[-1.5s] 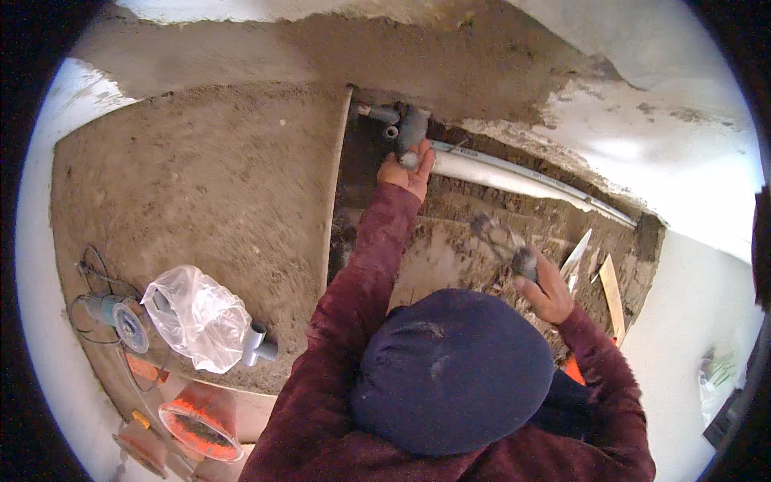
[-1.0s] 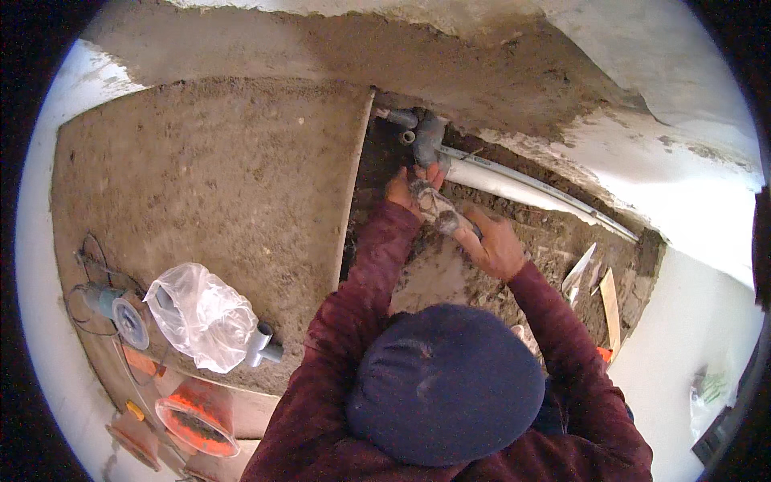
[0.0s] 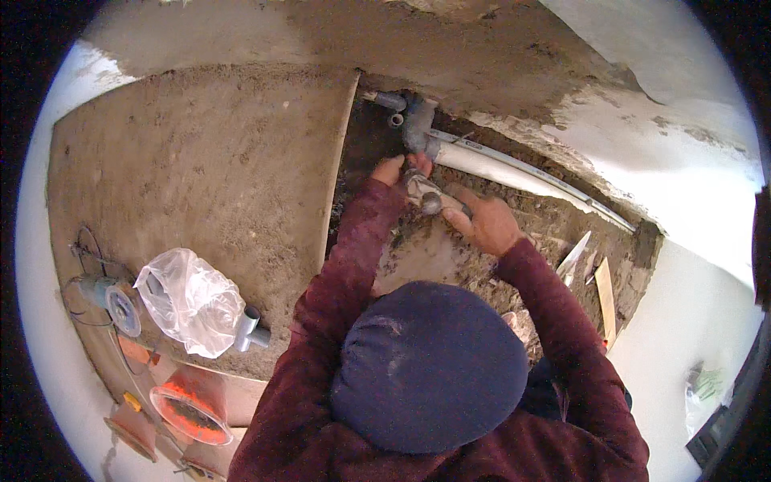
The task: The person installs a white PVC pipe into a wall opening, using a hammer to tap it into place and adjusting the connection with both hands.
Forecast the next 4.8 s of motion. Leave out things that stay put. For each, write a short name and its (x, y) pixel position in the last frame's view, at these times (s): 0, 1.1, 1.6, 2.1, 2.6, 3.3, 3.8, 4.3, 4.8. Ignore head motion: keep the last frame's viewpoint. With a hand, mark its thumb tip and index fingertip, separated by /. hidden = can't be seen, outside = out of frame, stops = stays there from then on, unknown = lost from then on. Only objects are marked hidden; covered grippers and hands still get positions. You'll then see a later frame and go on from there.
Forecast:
wooden-handled hammer: (458, 207) (471, 206) (488, 220) (502, 261) (495, 264) (493, 261) (496, 247) (517, 208) (489, 177)
reddish steel chisel: (410, 172) (402, 166) (418, 189) hidden hidden hidden (376, 150) (359, 114) (359, 101)
left hand: (402, 154)/(409, 159) (389, 182)/(409, 165) (421, 198)/(431, 180) (442, 192)/(427, 188) (433, 231)/(421, 214) (427, 180)/(421, 162) (399, 143)/(386, 138) (367, 112)/(366, 103) (373, 105)/(370, 101)
right hand: (450, 213)/(460, 198) (467, 201)/(471, 187) (487, 215)/(488, 207) (505, 258)/(500, 255) (494, 268)/(494, 254) (493, 265)/(493, 253) (492, 255)/(495, 238) (516, 225)/(515, 199) (483, 194)/(488, 165)

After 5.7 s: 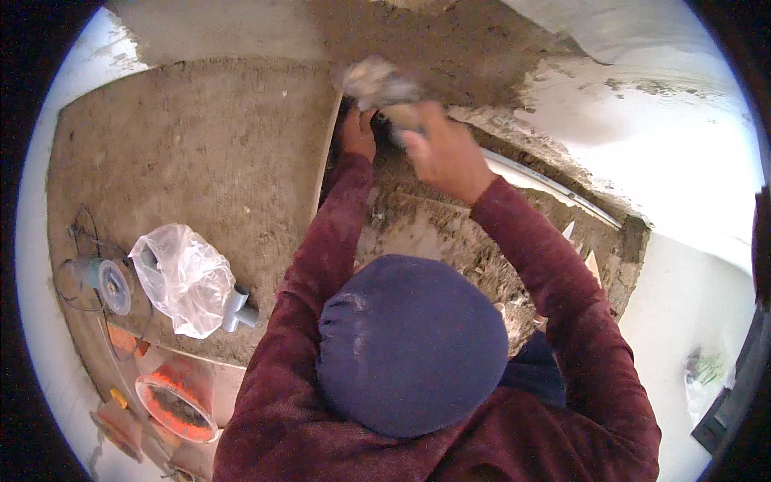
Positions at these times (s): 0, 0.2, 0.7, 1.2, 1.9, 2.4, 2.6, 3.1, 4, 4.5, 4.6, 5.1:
wooden-handled hammer: (407, 120) (384, 120) (406, 120) (485, 188) (501, 229) (500, 229) (498, 235) (501, 229) (492, 235) (485, 242) (484, 239) (478, 252)
reddish steel chisel: (364, 108) (361, 109) (355, 110) (341, 117) (331, 117) (338, 132) (328, 118) (333, 130) (322, 139) (328, 108) (328, 111) (327, 117)
left hand: (368, 111)/(365, 105) (352, 115)/(349, 109) (359, 118)/(353, 118) (359, 96)/(353, 107) (351, 95)/(347, 108) (360, 104)/(344, 114) (341, 95)/(342, 105) (357, 107)/(350, 123) (344, 116)/(343, 133) (346, 90)/(343, 99) (347, 89)/(343, 99) (337, 91)/(338, 99)
right hand: (397, 136)/(409, 118) (380, 133)/(394, 112) (390, 138)/(403, 114) (485, 194)/(486, 184) (499, 234)/(503, 226) (496, 232)/(499, 229) (495, 238)/(497, 235) (498, 232)/(499, 227) (492, 239)/(496, 239) (483, 246)/(484, 242) (481, 245)/(483, 239) (476, 257)/(480, 251)

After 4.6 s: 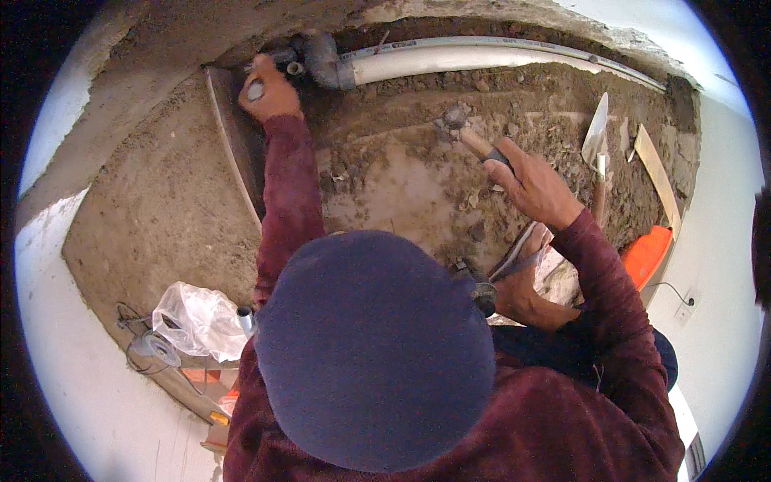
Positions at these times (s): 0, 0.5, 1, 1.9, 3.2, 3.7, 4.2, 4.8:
wooden-handled hammer: (494, 157) (494, 175) (507, 189) (515, 189) stops
reddish steel chisel: (255, 90) (263, 94) (266, 102) (379, 163) (353, 144) (340, 132) (354, 133) (339, 132)
left hand: (260, 60)/(266, 70) (255, 66)/(266, 69) (270, 68)/(277, 75) (304, 82)/(299, 79) (329, 100)/(314, 73) (308, 84)/(302, 82) (327, 77)/(313, 65) (297, 101)/(293, 87)
right hand: (491, 167)/(498, 155) (491, 183)/(498, 171) (504, 196)/(509, 172) (365, 155)/(363, 143) (347, 111)/(348, 96) (326, 107)/(324, 109) (339, 107)/(337, 102) (329, 105)/(324, 100)

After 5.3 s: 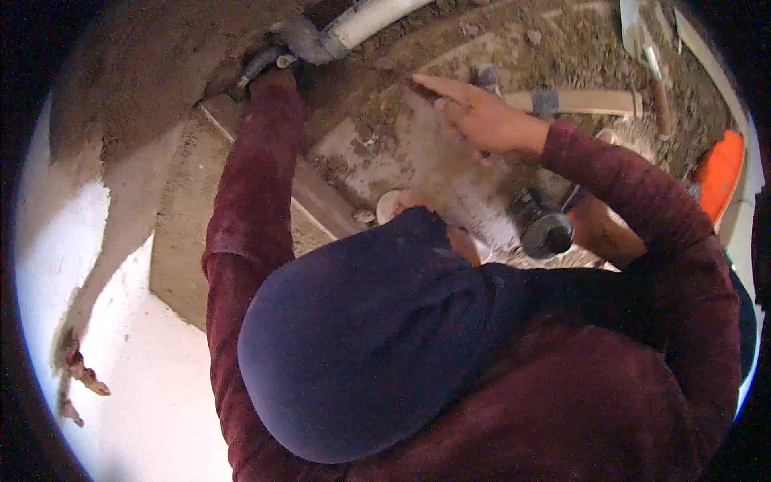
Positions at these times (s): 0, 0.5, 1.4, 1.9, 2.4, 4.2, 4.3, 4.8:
reddish steel chisel: (436, 98) (446, 149) (451, 151) (453, 150) (459, 149) (475, 142) stops
right hand: (440, 111)/(415, 86) (459, 162)/(434, 127) (460, 169)/(438, 134) (463, 172)/(442, 131) (464, 171)/(445, 129) (494, 174)/(472, 125) (491, 176)/(469, 126) (475, 166)/(452, 117)

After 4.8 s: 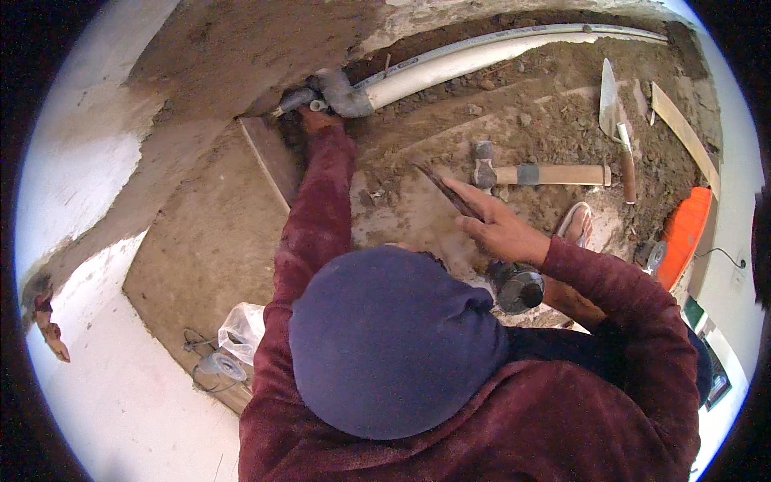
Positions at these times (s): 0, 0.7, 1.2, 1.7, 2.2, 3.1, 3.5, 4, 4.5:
reddish steel chisel: (458, 201) (448, 198) (448, 204) (423, 187) (350, 144) (339, 129) (344, 133) (332, 119) (383, 144)
left hand: (332, 113)/(310, 111) (327, 115)/(307, 117) (320, 117)/(300, 115) (318, 114)/(311, 110) (324, 261)/(295, 235) (266, 333)/(242, 322) (269, 333)/(242, 323) stops
right hand: (461, 225)/(444, 181) (453, 222)/(436, 177) (452, 218)/(433, 172) (442, 206)/(415, 164) (380, 148)/(359, 131) (363, 149)/(367, 143) (374, 146)/(365, 140) (350, 131)/(342, 122) (373, 135)/(369, 126)

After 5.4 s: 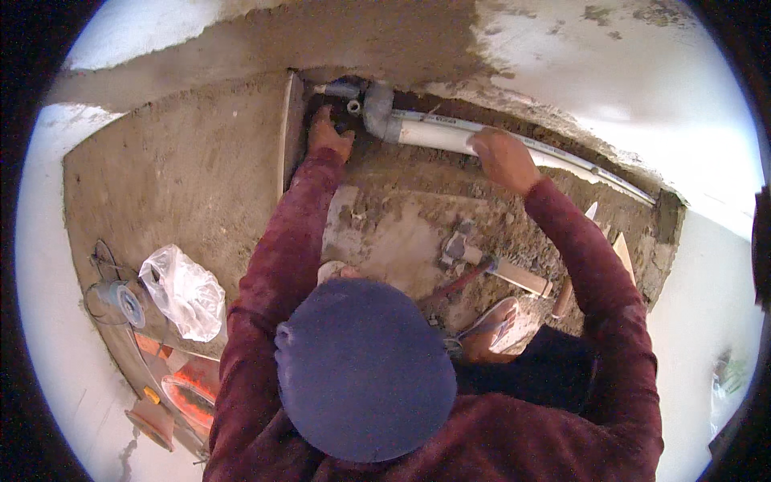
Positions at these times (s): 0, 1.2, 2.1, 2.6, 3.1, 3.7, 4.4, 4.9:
thin grey PVC pipe: (525, 141) (494, 123) hidden hidden (503, 123) (492, 128) stops
left hand: (352, 130)/(332, 108) (355, 252)/(352, 237) (360, 103)/(348, 120) (368, 107)/(362, 123) (375, 138)/(372, 126) (365, 150)/(364, 127) (377, 139)/(368, 126) (373, 140)/(364, 131)
right hand: (480, 159)/(474, 150) (452, 121)/(468, 115) (356, 106)/(370, 115) (360, 110)/(368, 116) (487, 128)/(492, 124) (485, 128)/(502, 133) (490, 128)/(507, 126) (498, 131)/(510, 133)

